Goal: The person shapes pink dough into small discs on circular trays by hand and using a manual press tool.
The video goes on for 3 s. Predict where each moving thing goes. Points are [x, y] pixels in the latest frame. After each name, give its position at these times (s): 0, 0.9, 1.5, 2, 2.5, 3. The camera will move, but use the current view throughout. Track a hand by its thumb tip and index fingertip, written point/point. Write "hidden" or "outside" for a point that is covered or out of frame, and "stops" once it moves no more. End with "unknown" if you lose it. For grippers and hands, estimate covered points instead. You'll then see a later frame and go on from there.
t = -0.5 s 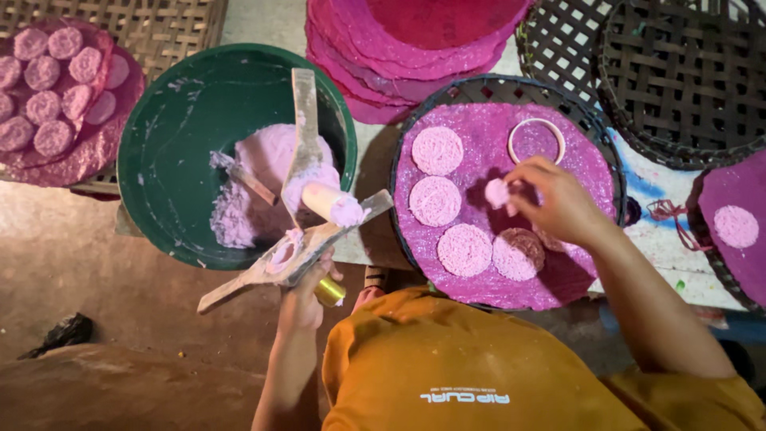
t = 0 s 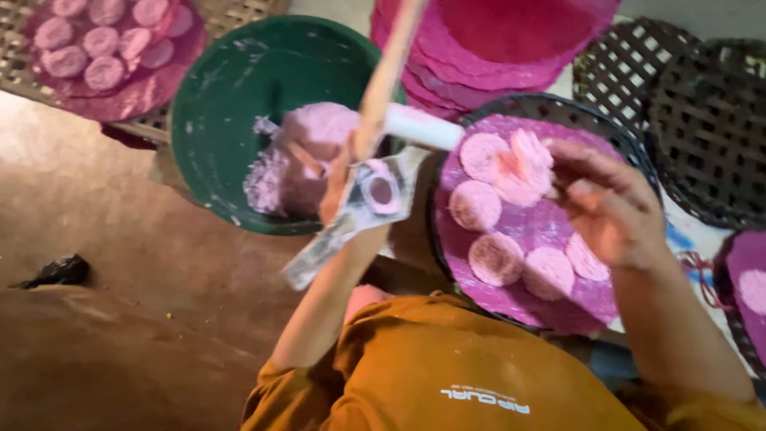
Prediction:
wooden hand press with white plunger: [376, 186] [110, 146] [166, 103] [210, 97] [215, 111] [226, 139]
thin dough spatula: [299, 156] [308, 140] [265, 156] [304, 154] [314, 152] [293, 155]
small lump of pink dough: [524, 168] [117, 143] [173, 97] [225, 90] [232, 117] [242, 146]
left hand: [387, 188]/[369, 158] [133, 134]/[98, 105] [192, 103]/[192, 105] [232, 108]/[211, 73] [231, 109]/[212, 75] [246, 149]/[241, 111]
right hand: [569, 187]/[550, 150] [351, 167]/[340, 159] [317, 200]/[296, 164] [328, 179]/[319, 147] [327, 165]/[317, 143] [284, 173]/[270, 148]

